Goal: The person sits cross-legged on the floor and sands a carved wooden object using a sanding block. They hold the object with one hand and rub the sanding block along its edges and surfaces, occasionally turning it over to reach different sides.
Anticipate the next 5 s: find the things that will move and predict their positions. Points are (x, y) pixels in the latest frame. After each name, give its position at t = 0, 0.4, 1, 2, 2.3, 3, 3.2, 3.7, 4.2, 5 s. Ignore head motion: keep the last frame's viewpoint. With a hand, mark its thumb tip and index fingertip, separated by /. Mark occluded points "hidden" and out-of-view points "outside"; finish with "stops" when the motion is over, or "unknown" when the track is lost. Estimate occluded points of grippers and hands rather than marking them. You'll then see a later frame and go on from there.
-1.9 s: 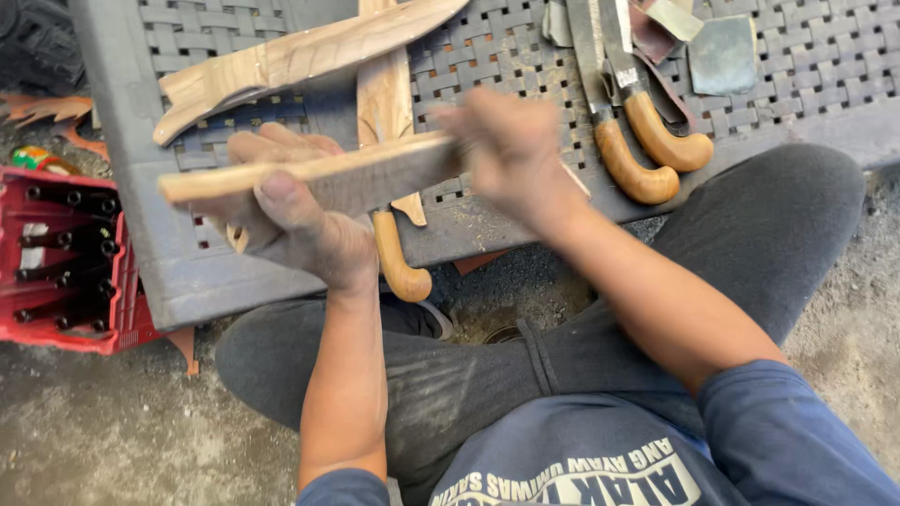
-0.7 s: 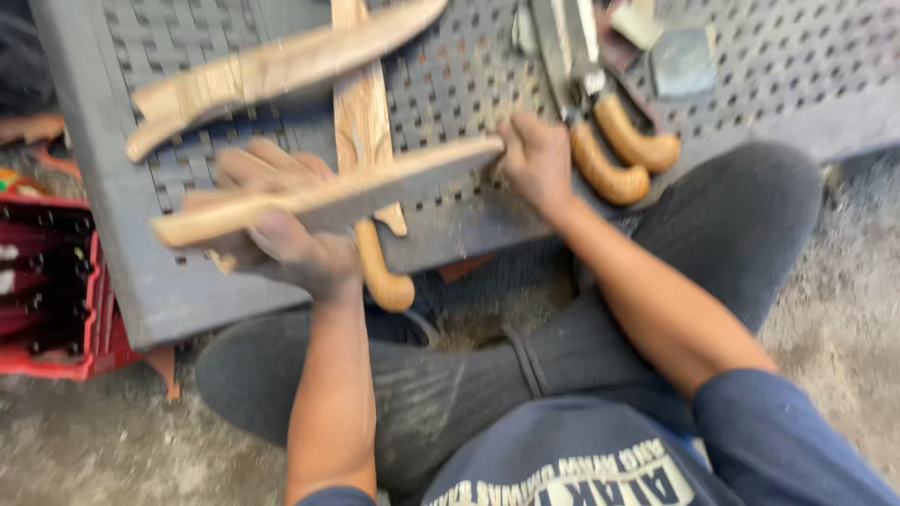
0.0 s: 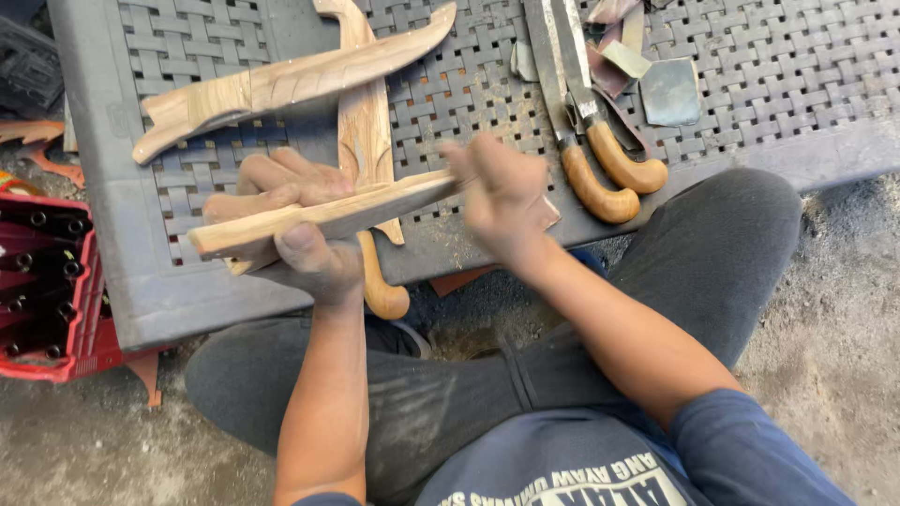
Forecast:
carved wooden sheath with hooked tip: (342, 216) (316, 176) (274, 180) (298, 178) (285, 185) (337, 200) (314, 206) (319, 197) (329, 189) (288, 184)
small folded sandpaper scrap: hidden hidden hidden hidden (435, 117) (392, 126) (378, 130) hidden hidden (387, 105)
left hand: (301, 210)/(279, 186) (230, 180)/(231, 174) (179, 197)/(217, 200) (179, 177)/(228, 189) (204, 197)/(226, 178) (293, 220)/(275, 182) (297, 218)/(276, 176) (289, 214)/(271, 176) (296, 205)/(276, 167) (270, 214)/(254, 154)
right hand: (462, 144)/(483, 176) (485, 107)/(500, 134) (481, 126)/(493, 148) (496, 130)/(507, 146) (467, 140)/(478, 157) (474, 107)/(480, 136) (428, 153)/(452, 174) (449, 132)/(462, 161) (463, 120)/(484, 154) (430, 132)/(452, 159)

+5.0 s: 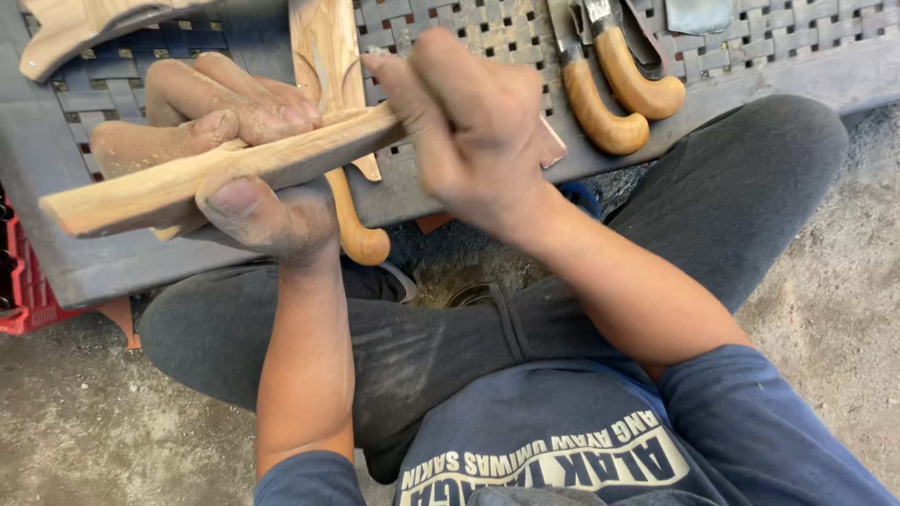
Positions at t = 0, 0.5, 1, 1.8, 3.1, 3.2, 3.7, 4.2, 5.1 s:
carved wooden sheath with hooked tip: (260, 164) (254, 188) (274, 166) (261, 162) (247, 171) (246, 169) (244, 108) (250, 151) (260, 134)
small folded sandpaper scrap: (374, 59) (395, 71) (402, 65) (412, 56) (376, 65) (381, 63) hidden hidden hidden
left hand: (240, 207)/(212, 124) (216, 203)/(201, 143) (219, 192)/(201, 132) (217, 187)/(209, 129) (205, 185)/(197, 143) (189, 180)/(196, 140) (89, 132)/(80, 81) (93, 124)/(41, 102) (157, 110)/(111, 108)
right hand: (426, 94)/(450, 127) (436, 95)/(464, 128) (455, 60)/(475, 106) (444, 88)/(467, 130) (410, 89)/(439, 126) (409, 90)/(428, 123) (493, 80)/(507, 105) (461, 107)/(476, 130) (463, 106)/(485, 127)

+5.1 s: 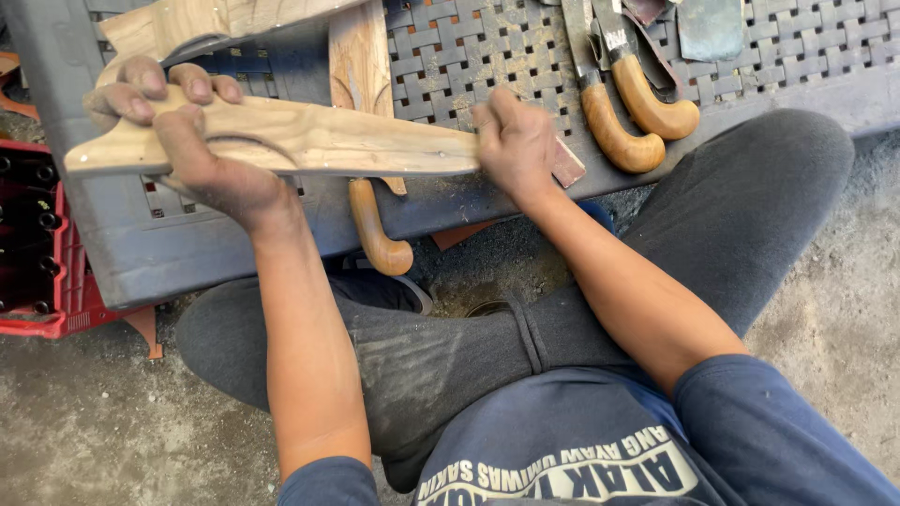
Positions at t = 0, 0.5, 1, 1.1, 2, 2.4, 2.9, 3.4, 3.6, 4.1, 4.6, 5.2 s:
carved wooden sheath with hooked tip: (281, 141) (292, 158) (297, 136) (296, 143) (291, 132) (465, 212) (462, 164) (385, 183) (371, 198) (349, 198) (325, 208) (320, 195)
left hand: (190, 117)/(150, 115) (219, 134)/(174, 138) (220, 114)/(173, 122) (220, 127)/(173, 129) (205, 114)/(154, 116) (497, 271)/(467, 277) (497, 258)/(484, 250) (334, 219)/(305, 170) (303, 213)/(312, 173) (285, 209)/(321, 166) (261, 201)/(294, 163) (260, 193)/(298, 162)
right hand: (473, 117)/(494, 137) (485, 132)/(503, 152) (491, 102)/(510, 122) (492, 107)/(511, 124) (490, 105)/(509, 118) (498, 111)/(516, 130) (510, 88)/(523, 111) (477, 113)/(493, 122) (459, 101)/(480, 121) (439, 108)/(466, 133) (408, 105)/(441, 135) (409, 122)/(436, 145)

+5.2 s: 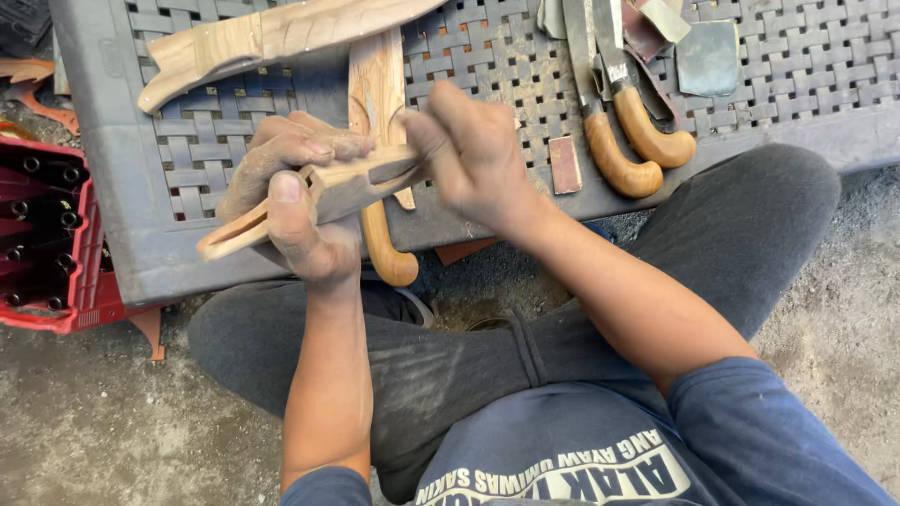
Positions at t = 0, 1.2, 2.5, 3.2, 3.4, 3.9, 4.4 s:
carved wooden sheath with hooked tip: (340, 188) (367, 191) (327, 158) (324, 166) (332, 171) (306, 93) (371, 120)
left hand: (285, 183)/(321, 156) (343, 175)/(344, 188) (251, 161)/(247, 169) (233, 149)/(237, 169) (243, 152)/(236, 157) (355, 57)/(296, 60) (321, 77)/(223, 88)
right hand: (423, 128)/(447, 152) (437, 146)/(467, 166) (446, 107)/(468, 123) (420, 131)/(441, 146) (466, 119)/(484, 126) (504, 120)/(507, 139) (476, 160)/(469, 146)

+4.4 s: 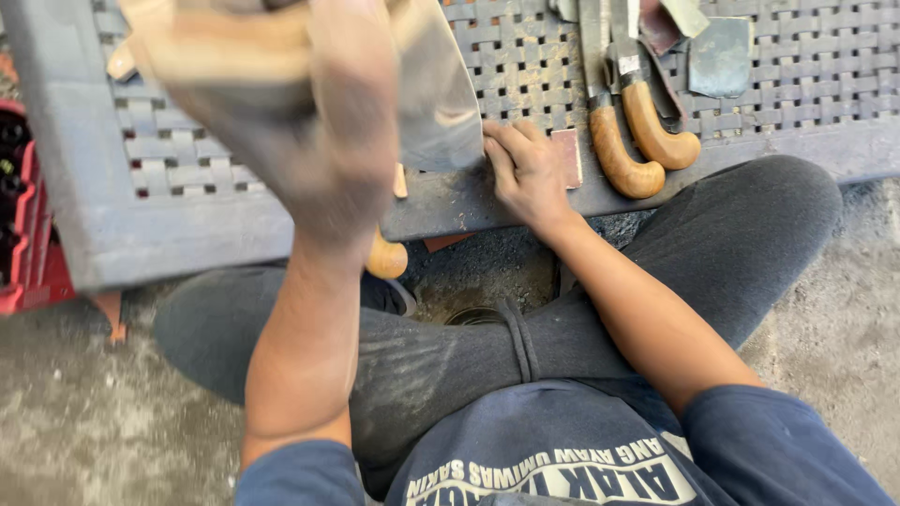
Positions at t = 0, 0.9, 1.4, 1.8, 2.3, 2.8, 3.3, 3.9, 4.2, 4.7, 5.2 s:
carved wooden sheath with hooked tip: (401, 84) (378, 46) (263, 70) (372, 59) (373, 59) (361, 65) (375, 53) (432, 57) (415, 56) (431, 50) (406, 66)
small reddish sanding block: (567, 157) (567, 157) (530, 133) (500, 122) stops
small folded sandpaper scrap: hidden hidden hidden (525, 172) (516, 171) (506, 171) (496, 170) (498, 179) (499, 183) (507, 177) (519, 186)
left hand: (350, 28)/(230, 31) (481, 64)/(483, 67) (343, 48)/(365, 55) (448, 60)/(457, 63) (491, 87)/(485, 72) (490, 87)/(483, 66) (487, 83)/(479, 65) (524, 107)/(515, 86) (522, 93)/(531, 85) (529, 93)/(531, 78) (516, 111)/(521, 106)
right hand: (491, 139)/(485, 122) (636, 47)/(643, 32) (539, 179)/(549, 145) (527, 162)/(549, 123) (498, 120)/(499, 130) (513, 111)/(512, 113) (512, 135)/(518, 143) (516, 107)/(517, 105) (509, 145)/(516, 150) (526, 147)/(535, 165) (530, 164)/(537, 177)

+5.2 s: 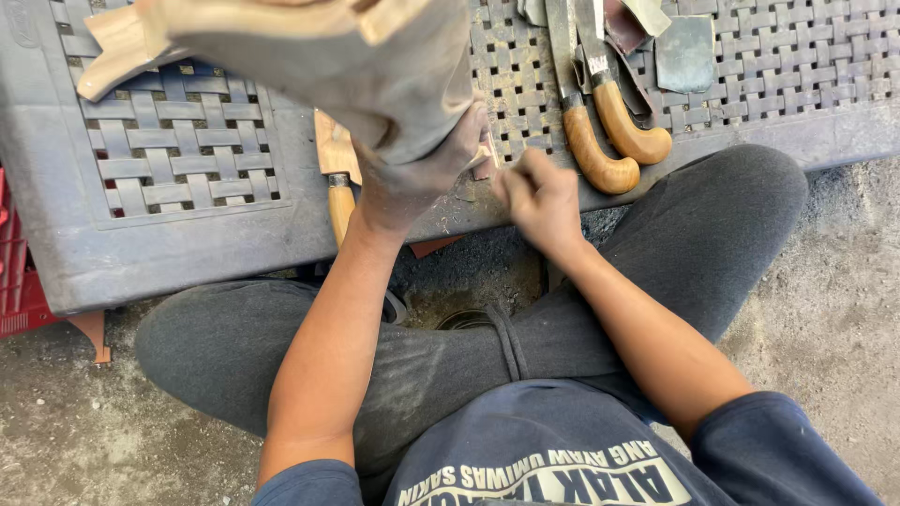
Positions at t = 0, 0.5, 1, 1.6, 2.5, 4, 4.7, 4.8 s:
carved wooden sheath with hooked tip: (380, 70) (379, 49) (338, 53) (286, 52) (193, 48) (327, 47) (319, 54) (336, 54)
small reddish sanding block: (485, 155) (485, 155) (485, 155) (485, 155) (482, 112) (486, 74) (504, 111) (499, 93)
small folded sandpaper scrap: (499, 187) (482, 147) (464, 106) (492, 109) hidden hidden hidden hidden
left hand: (494, 114)/(498, 108) (455, 42)/(462, 42) (400, 27)/(417, 33) (359, 14)/(375, 19) outside (392, 23)/(405, 18) (389, 19)/(409, 14) (397, 30)/(411, 24)
right hand: (510, 164)/(517, 177) (487, 116)/(501, 131) (473, 95)/(489, 107) (506, 93)/(521, 89) (477, 146)/(475, 127) (470, 103)/(471, 89) (470, 100)/(470, 82) (468, 107)/(470, 92)

